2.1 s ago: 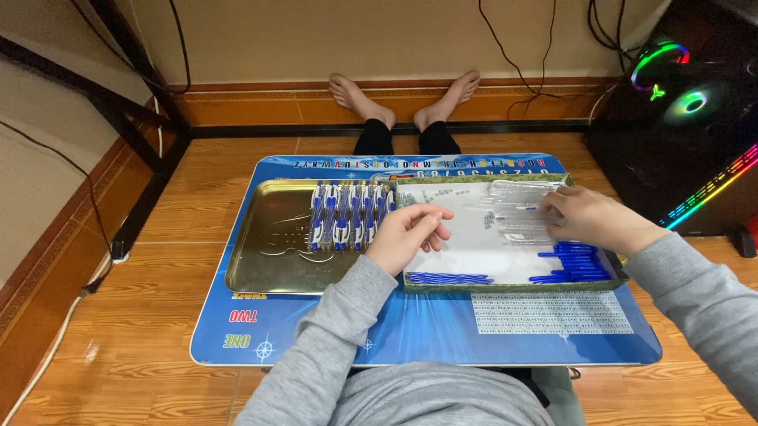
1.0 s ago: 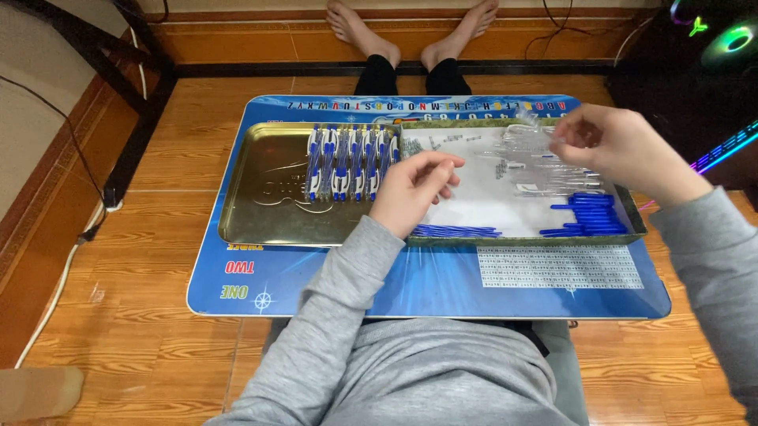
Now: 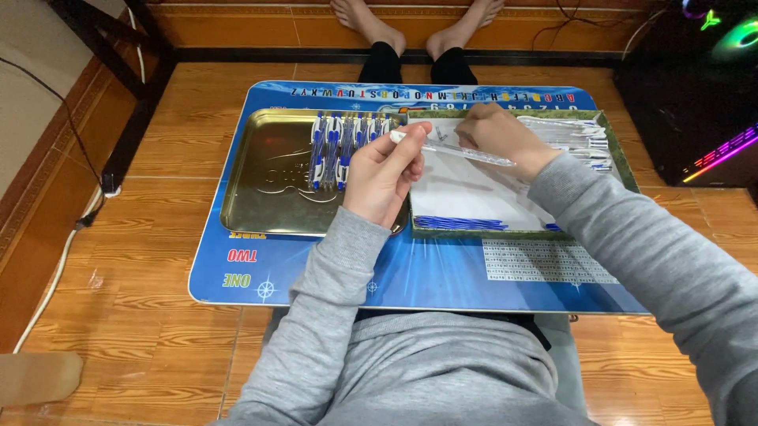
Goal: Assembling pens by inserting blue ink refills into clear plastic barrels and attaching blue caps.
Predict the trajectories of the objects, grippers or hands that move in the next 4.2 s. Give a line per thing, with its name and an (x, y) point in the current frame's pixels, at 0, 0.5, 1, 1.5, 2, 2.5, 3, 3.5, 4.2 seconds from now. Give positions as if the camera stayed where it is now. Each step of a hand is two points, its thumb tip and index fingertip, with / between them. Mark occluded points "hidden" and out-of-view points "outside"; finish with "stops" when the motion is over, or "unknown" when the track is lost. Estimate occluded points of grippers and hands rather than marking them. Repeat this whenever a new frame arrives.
clear pen barrel with white clip: (452, 149) (429, 173) (418, 150) (423, 161) hidden hidden hidden (423, 175) (426, 172)
small metal spring: hidden hidden (474, 117) (457, 148) (454, 153) hidden hidden hidden hidden
blue ink refill: hidden hidden hidden hidden hidden hidden (473, 221) (488, 159) (485, 158)
left hand: (421, 132)/(427, 123) (403, 123)/(426, 142) (437, 142)/(437, 134) (447, 152)/(450, 150) (457, 161)/(458, 153) (425, 138)/(429, 134) (426, 141)/(430, 138) (447, 174)/(444, 173) (446, 172)/(445, 167)
right hand: (459, 146)/(467, 143) (462, 137)/(467, 140) (475, 129)/(477, 121) (473, 151)/(464, 143) (463, 148)/(453, 146) (480, 202)/(478, 193) (477, 219)/(480, 219) (511, 151)/(508, 151) (527, 148)/(520, 148)

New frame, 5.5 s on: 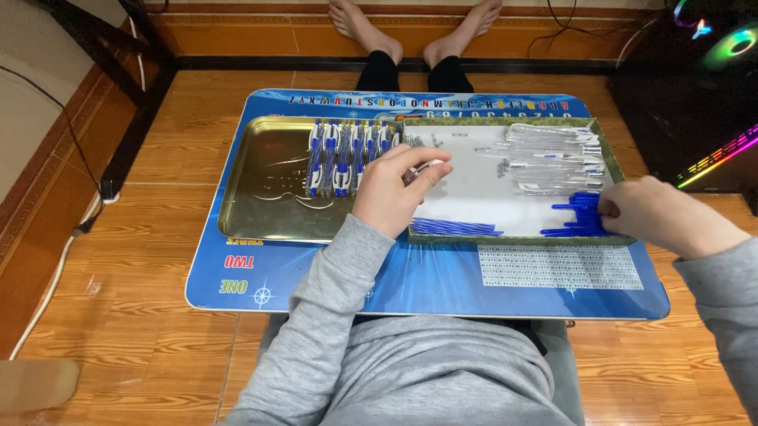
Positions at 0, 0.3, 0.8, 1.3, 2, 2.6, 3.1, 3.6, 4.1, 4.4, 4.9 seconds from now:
clear pen barrel with white clip: (424, 169) (427, 180) (429, 187) (440, 185) (443, 181) (451, 159) (370, 135) (242, 137) (290, 150) (306, 150) (308, 148)
blue pen cap: (598, 211) (567, 163) (506, 151) (490, 161) (475, 168) (467, 142) (378, 116) (219, 136) hidden hidden hidden
left hand: (446, 169)/(446, 160) (456, 180)/(452, 173) (458, 182)/(461, 176) (465, 183)/(470, 178) (471, 177)/(472, 168) (458, 171)/(464, 142) (384, 149)/(365, 101) (250, 129)/(236, 132) (282, 172)/(275, 170) (300, 170)/(297, 166) (301, 159)/(298, 161)
right hand: (607, 225)/(609, 223) (566, 191)/(569, 174) (505, 157)/(504, 153) (489, 172)/(482, 162) (477, 169)/(479, 164) (518, 160)/(503, 160) (516, 165)/(502, 165) (513, 168)/(498, 170) stops

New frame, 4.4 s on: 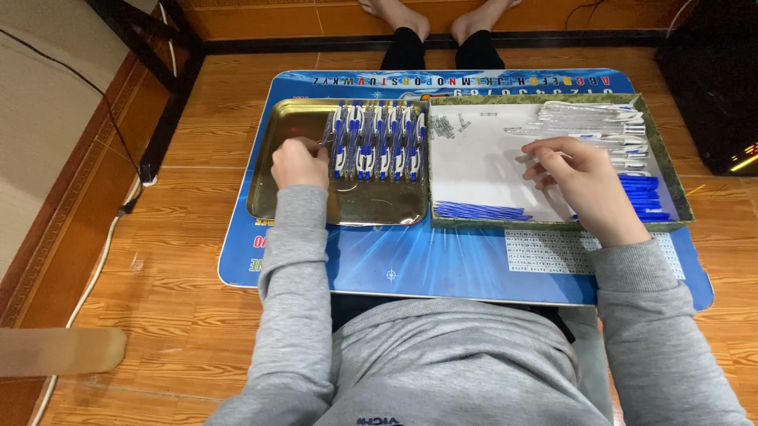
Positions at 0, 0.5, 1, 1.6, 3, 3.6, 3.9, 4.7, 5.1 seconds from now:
clear pen barrel with white clip: hidden hidden hidden hidden (553, 157) (440, 110) (386, 88) (425, 101) (418, 103)
left hand: (321, 156)/(318, 152) (321, 144)/(318, 146) (323, 138)/(315, 141) (439, 142)/(443, 136) (424, 118)/(430, 113) (427, 92)/(431, 140) (382, 75)/(395, 72) (423, 102)/(427, 88) (423, 108)/(431, 72)
right hand: (540, 152)/(524, 155) (540, 152)/(525, 152) (565, 154)/(564, 130) (565, 155)/(560, 144) (559, 167)/(566, 154) (430, 141)/(438, 133) (447, 125)/(445, 113) (462, 121)/(465, 126) (466, 131)/(462, 124)

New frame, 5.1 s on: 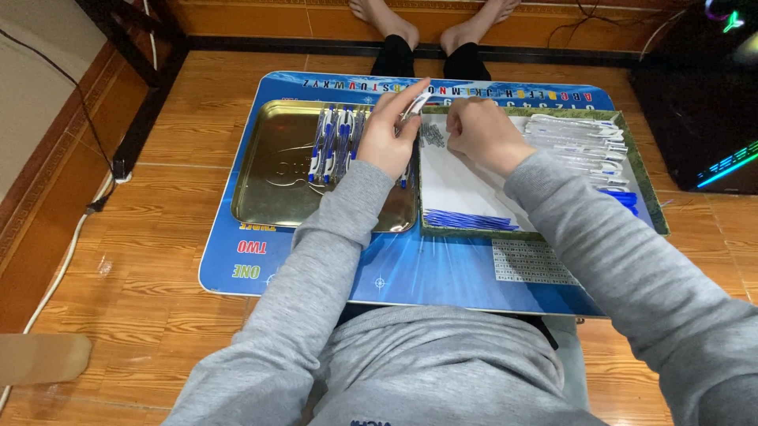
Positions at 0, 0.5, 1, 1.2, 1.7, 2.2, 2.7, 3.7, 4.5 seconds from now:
clear pen barrel with white clip: (413, 109) (416, 126) (411, 124) (410, 124) (409, 125) (419, 132) (432, 148) stops
blue ink refill: hidden hidden hidden hidden hidden (467, 222) (469, 144) hidden hidden
left hand: (418, 114)/(427, 79) (438, 125)/(440, 114) (436, 121)/(436, 113) (434, 120)/(435, 115) (432, 114)/(435, 110) (441, 129)/(447, 118) (458, 147)/(462, 136) (458, 149)/(460, 140) (462, 150)/(460, 142)
right hand: (458, 138)/(453, 132) (448, 104)/(446, 97) (447, 111)/(442, 102) (444, 111)/(432, 101) (459, 225)/(462, 221) (460, 224)/(466, 221) (498, 153)/(485, 149) (602, 217)/(610, 203) (605, 207)/(607, 199)

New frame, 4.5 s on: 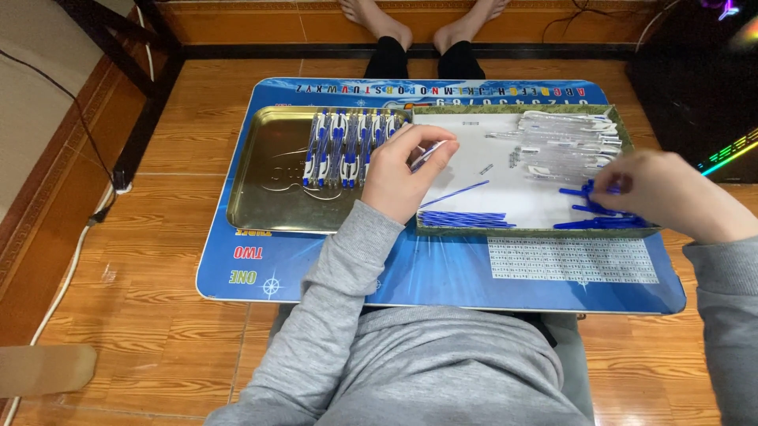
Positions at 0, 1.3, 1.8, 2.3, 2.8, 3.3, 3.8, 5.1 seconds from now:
clear pen barrel with white clip: (425, 155) (455, 170) (478, 160) (426, 129) (297, 119) (310, 130) (310, 134) (302, 145)
blue pen cap: (610, 189) hidden (493, 149) (434, 114) hidden hidden hidden hidden
left hand: (453, 151)/(451, 143) (487, 163)/(488, 158) (482, 163)/(485, 148) (429, 146)/(424, 99) (290, 128)/(292, 120) (304, 139)/(307, 136) (311, 134)/(305, 131) (419, 152)/(429, 144)
right hand: (601, 203)/(603, 195) (499, 157)/(494, 149) (547, 146)/(517, 130) (533, 151)/(507, 145) (525, 158)/(511, 141) (520, 165)/(501, 150) (538, 160)/(535, 140) (558, 173)/(558, 153)

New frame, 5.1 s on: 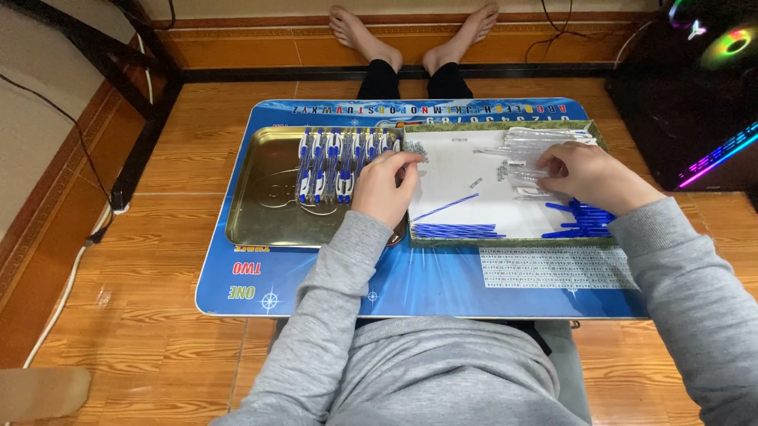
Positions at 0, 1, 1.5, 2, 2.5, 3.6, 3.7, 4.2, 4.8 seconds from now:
clear pen barrel with white clip: hidden hidden hidden hidden hidden (436, 117) (411, 128) (399, 141) (399, 140)
left hand: (410, 169)/(419, 161) (403, 142)/(414, 135) (409, 138)/(418, 130) (405, 144)/(414, 137) (409, 154)/(417, 146) (415, 131)/(423, 123) (391, 116)/(406, 111) (410, 139)/(411, 126) (411, 140)/(409, 130)

